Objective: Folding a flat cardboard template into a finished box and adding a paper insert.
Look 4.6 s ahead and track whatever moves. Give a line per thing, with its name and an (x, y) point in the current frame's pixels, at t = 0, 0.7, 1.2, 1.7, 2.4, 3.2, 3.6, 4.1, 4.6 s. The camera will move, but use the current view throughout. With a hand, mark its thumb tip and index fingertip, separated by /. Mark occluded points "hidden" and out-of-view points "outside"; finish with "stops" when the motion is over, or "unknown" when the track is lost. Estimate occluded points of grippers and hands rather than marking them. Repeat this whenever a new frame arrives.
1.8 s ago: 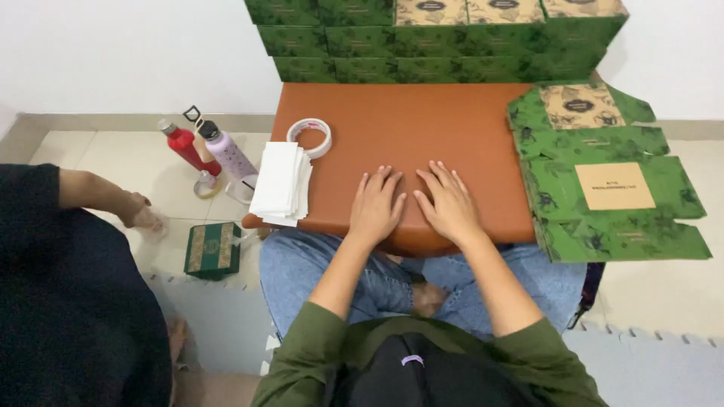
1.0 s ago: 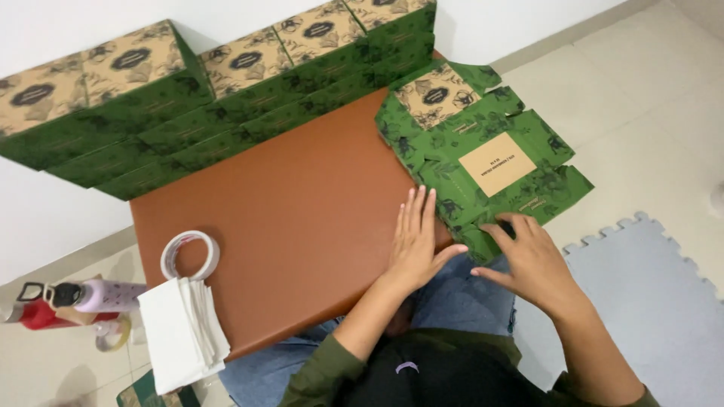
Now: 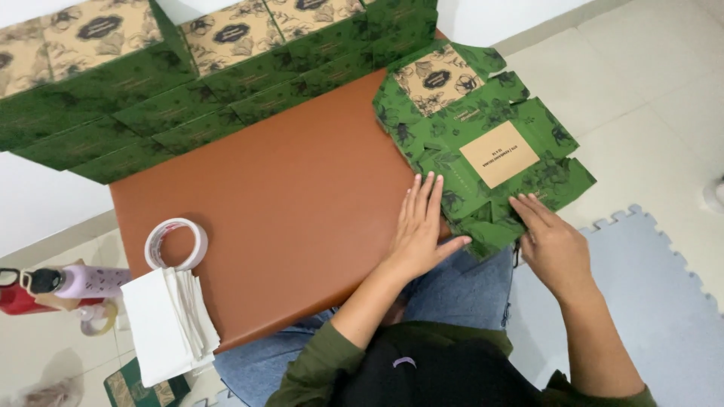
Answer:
green and brown cardboard box template: (483, 142) (330, 152) (298, 209) (291, 206) (294, 204) (301, 254) (309, 228) stops
left hand: (469, 242)/(438, 178) (327, 271)/(284, 233) (304, 328)/(298, 295) (271, 288)/(265, 289) (282, 274)/(276, 246) (246, 363)/(260, 333) (249, 268)/(214, 247) (262, 262)/(229, 250) (275, 286)/(253, 274)
right hand: (533, 233)/(513, 200) (449, 183)/(452, 204) (384, 276)/(376, 271) (344, 272)/(336, 257) (342, 268)/(344, 225) (425, 283)/(392, 267) (374, 223)/(387, 184) (296, 279)/(286, 248) (336, 230)/(342, 193)

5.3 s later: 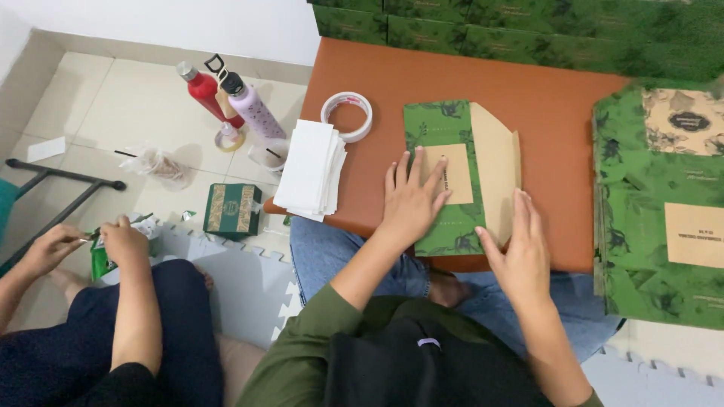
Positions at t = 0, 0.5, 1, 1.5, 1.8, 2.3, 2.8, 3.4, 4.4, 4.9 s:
green and brown cardboard box template: (458, 177) (460, 177) (458, 179) (489, 175) (456, 189) (446, 196) (475, 140) (477, 116) (471, 128) (471, 128)
left hand: (450, 191)/(444, 161) (450, 191)/(445, 161) (471, 200)/(480, 188) (425, 205)/(438, 194) (413, 232)/(425, 222) (415, 239)/(425, 222) (485, 221)/(498, 196) (437, 184)/(444, 176) (483, 208)/(467, 188) (488, 210)/(487, 169)
right hand: (477, 231)/(517, 192) (485, 156)/(497, 129) (514, 212)/(532, 202) (594, 178)/(602, 173) (460, 246)/(465, 222) (464, 149)/(479, 119) (550, 89)/(589, 49) (553, 199)/(537, 183) (498, 227)/(513, 213) (510, 220)/(502, 189)

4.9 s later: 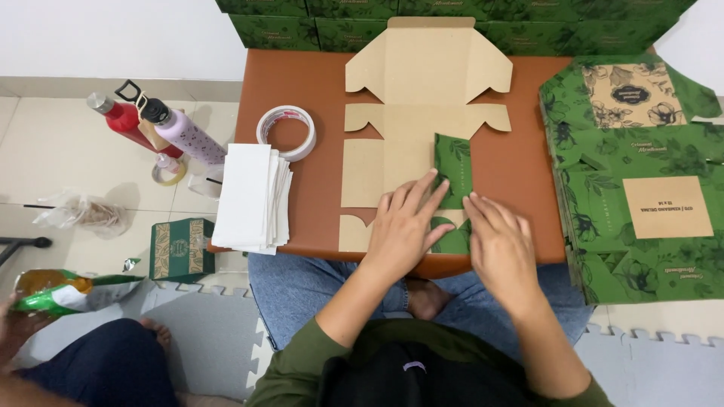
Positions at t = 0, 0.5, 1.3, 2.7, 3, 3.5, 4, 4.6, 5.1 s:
green and brown cardboard box template: (425, 144) (428, 142) (425, 144) (425, 145) (421, 144) (422, 144) (422, 145) (427, 168) (431, 172)
left hand: (452, 225)/(446, 184) (454, 227)/(445, 191) (453, 228)/(447, 193) (405, 246)/(393, 222) (392, 257)/(379, 239) (394, 265)/(393, 239) (397, 267)/(395, 246) (394, 271)/(373, 232) (402, 255)/(404, 220)
right hand: (475, 231)/(464, 201) (467, 166)/(459, 147) (450, 128)/(453, 107) (402, 279)/(405, 219) (407, 265)/(400, 223) (425, 264)/(414, 229) (435, 273)/(416, 241) (443, 287)/(420, 258) (442, 287)/(420, 259)

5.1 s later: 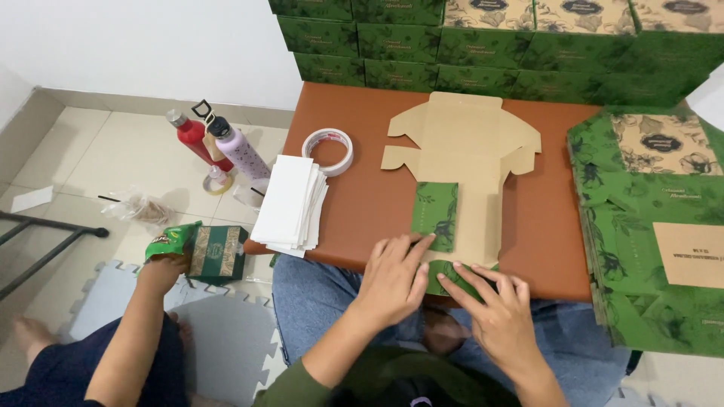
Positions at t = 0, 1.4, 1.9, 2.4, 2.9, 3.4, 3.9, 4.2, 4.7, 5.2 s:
green and brown cardboard box template: (458, 192) (457, 190) (456, 189) (454, 194) (476, 200) (485, 201) (486, 200) (484, 196) (476, 192) (481, 189)
left hand: (425, 267)/(430, 235) (435, 160)/(418, 126) (435, 142)/(443, 125) (436, 123)/(442, 109) (410, 138)/(405, 123) (428, 199)/(463, 167) (466, 230)/(465, 236) (471, 230)/(466, 233) (474, 238)/(480, 238) (432, 256)/(441, 244)
right hand: (462, 306)/(443, 275) (479, 167)/(493, 144) (483, 132)/(489, 112) (475, 124)/(487, 106) (553, 147)/(551, 135) (513, 330)/(526, 300) (509, 293)/(507, 285) (512, 278)/(510, 279) (507, 274)/(502, 257) (572, 286)/(572, 276)

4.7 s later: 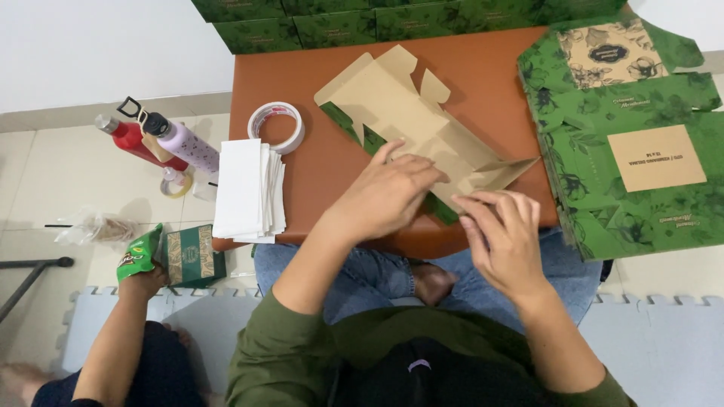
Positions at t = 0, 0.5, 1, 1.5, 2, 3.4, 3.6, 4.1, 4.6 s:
green and brown cardboard box template: (421, 138) (426, 134) (406, 154) (407, 146) (407, 141) (411, 133) (401, 132) (414, 136) (415, 142)
left hand: (427, 184)/(435, 183) (389, 209)/(396, 196) (374, 258)/(373, 256) (373, 224)/(374, 219) (391, 214)/(391, 203) (394, 218)/(392, 211) (363, 213)/(362, 184) (392, 214)/(411, 191) (357, 176)/(362, 173)
right hand: (462, 213)/(455, 197) (530, 214)/(528, 204) (445, 232)/(434, 215) (411, 207)/(414, 204) (425, 196)/(405, 194) (413, 199)/(398, 208) (443, 182)/(424, 183) (439, 223)/(437, 216) (454, 210)/(453, 212)

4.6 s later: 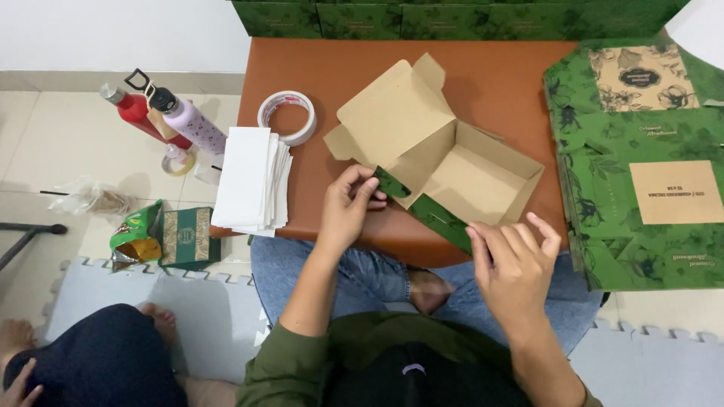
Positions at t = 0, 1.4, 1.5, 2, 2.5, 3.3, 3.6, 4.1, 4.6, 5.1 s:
green and brown cardboard box template: (439, 153) (431, 140) (429, 139) (447, 132) (447, 125) stops
white paper insert: (242, 177) (242, 177) (242, 177) (242, 177) (241, 182) (294, 231) (411, 162) (440, 162) stops
left hand: (372, 180)/(377, 177) (381, 183)/(402, 175) (409, 221)/(418, 203) (387, 201)/(387, 190) (234, 235)/(232, 225) (280, 238)/(224, 199) (372, 179)/(350, 138) (405, 146)/(418, 145) (405, 149)/(414, 150) (407, 156)/(412, 151)
right hand: (473, 226)/(471, 228) (430, 249)/(441, 202) (451, 233)/(460, 196) (443, 208)/(436, 199) (259, 220)/(250, 209) (334, 222)/(330, 217) (473, 163)/(492, 131) (471, 151)/(468, 164) (466, 150)/(466, 166) (465, 154)/(466, 158)

